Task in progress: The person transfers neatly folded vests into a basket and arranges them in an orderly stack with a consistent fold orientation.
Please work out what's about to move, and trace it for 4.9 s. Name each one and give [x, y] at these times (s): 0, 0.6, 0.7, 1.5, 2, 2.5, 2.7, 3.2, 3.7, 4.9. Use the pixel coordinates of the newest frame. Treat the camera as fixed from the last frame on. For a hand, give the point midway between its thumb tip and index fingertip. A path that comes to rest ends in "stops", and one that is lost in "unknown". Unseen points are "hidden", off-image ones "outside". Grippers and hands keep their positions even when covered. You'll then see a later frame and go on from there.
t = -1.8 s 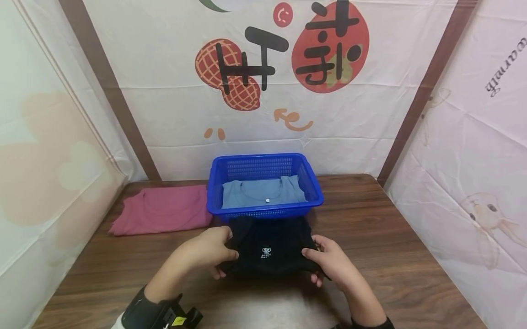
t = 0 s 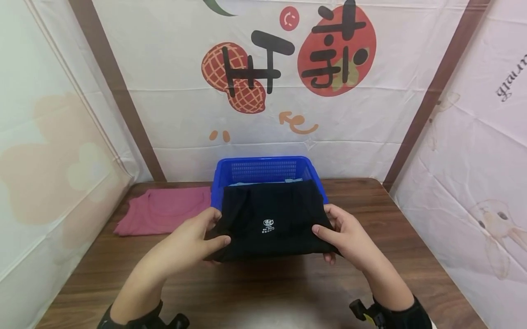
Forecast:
folded black vest: [270, 220] [270, 202] [270, 201] [269, 178] [270, 175] [270, 175] [270, 177] [270, 179] [269, 181] [267, 184]
left hand: [217, 229] [219, 211] [219, 209] [219, 184] [222, 181] [226, 180] [227, 181] stops
right hand: [301, 222] [299, 202] [299, 199] [296, 179] [293, 176] [292, 177] [291, 177] [290, 178] [289, 180] [286, 182]

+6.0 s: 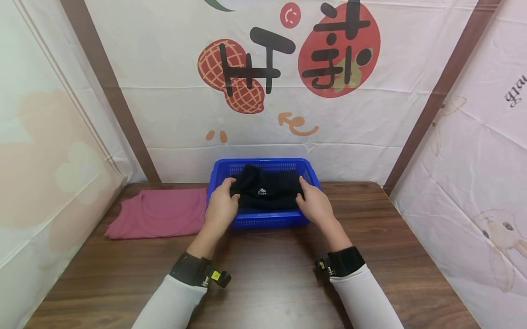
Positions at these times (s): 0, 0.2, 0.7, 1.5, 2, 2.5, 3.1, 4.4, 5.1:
left hand: [227, 186] [226, 186] [225, 191] [227, 201] [227, 202] [225, 203] [226, 204] [229, 204] [231, 204]
right hand: [288, 185] [288, 185] [286, 187] [285, 193] [283, 196] [284, 200] stops

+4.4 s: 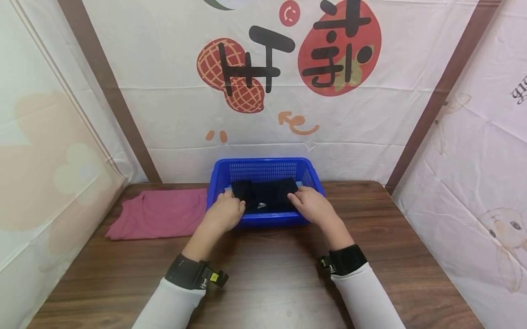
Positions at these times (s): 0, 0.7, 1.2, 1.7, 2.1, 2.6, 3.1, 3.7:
folded pink vest: [161, 213] [161, 213] [161, 213] [161, 213] [161, 213] [163, 212] [163, 216] [161, 228]
left hand: [230, 204] [231, 204] [217, 199] [145, 201] unknown
right hand: [281, 200] [284, 200] [274, 195] [219, 225] [179, 249] [173, 237] [178, 236] [177, 239]

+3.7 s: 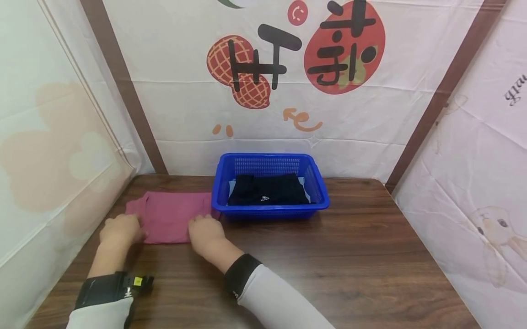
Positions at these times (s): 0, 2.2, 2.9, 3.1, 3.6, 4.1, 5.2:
folded pink vest: [169, 218] [194, 248] [212, 253] [217, 253] [234, 254] [252, 252] [274, 251]
left hand: [133, 229] [151, 266] [171, 266] [178, 268] [198, 269] [217, 268] [230, 257]
right hand: [184, 229] [214, 265] [232, 272] [238, 272] [260, 269] [278, 267] [301, 261]

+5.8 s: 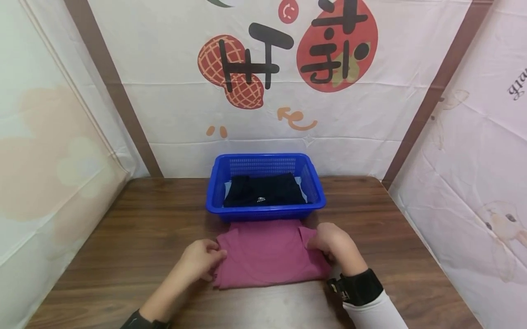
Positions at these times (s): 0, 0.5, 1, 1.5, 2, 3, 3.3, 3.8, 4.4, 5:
folded pink vest: [268, 253] [269, 253] [269, 253] [268, 253] [268, 256] [267, 258] [268, 256] [271, 251] [269, 231] [268, 215]
left hand: [212, 250] [220, 252] [221, 251] [221, 252] [221, 254] [218, 253] [219, 252] [218, 247] [214, 232] [215, 213]
right hand: [303, 246] [299, 246] [295, 245] [294, 246] [293, 248] [294, 246] [299, 244] [304, 239] [305, 226] [302, 210]

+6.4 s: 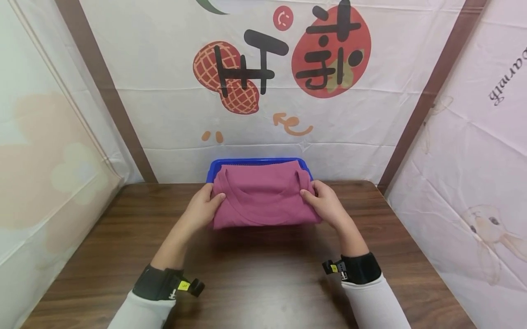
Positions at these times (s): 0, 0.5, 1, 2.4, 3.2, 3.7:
folded pink vest: [263, 195] [261, 192] [262, 188] [261, 183] [261, 186] [260, 188]
left hand: [211, 193] [211, 190] [213, 185] [215, 177] stops
right hand: [293, 191] [290, 188] [289, 184] [286, 180] [283, 182] [283, 183]

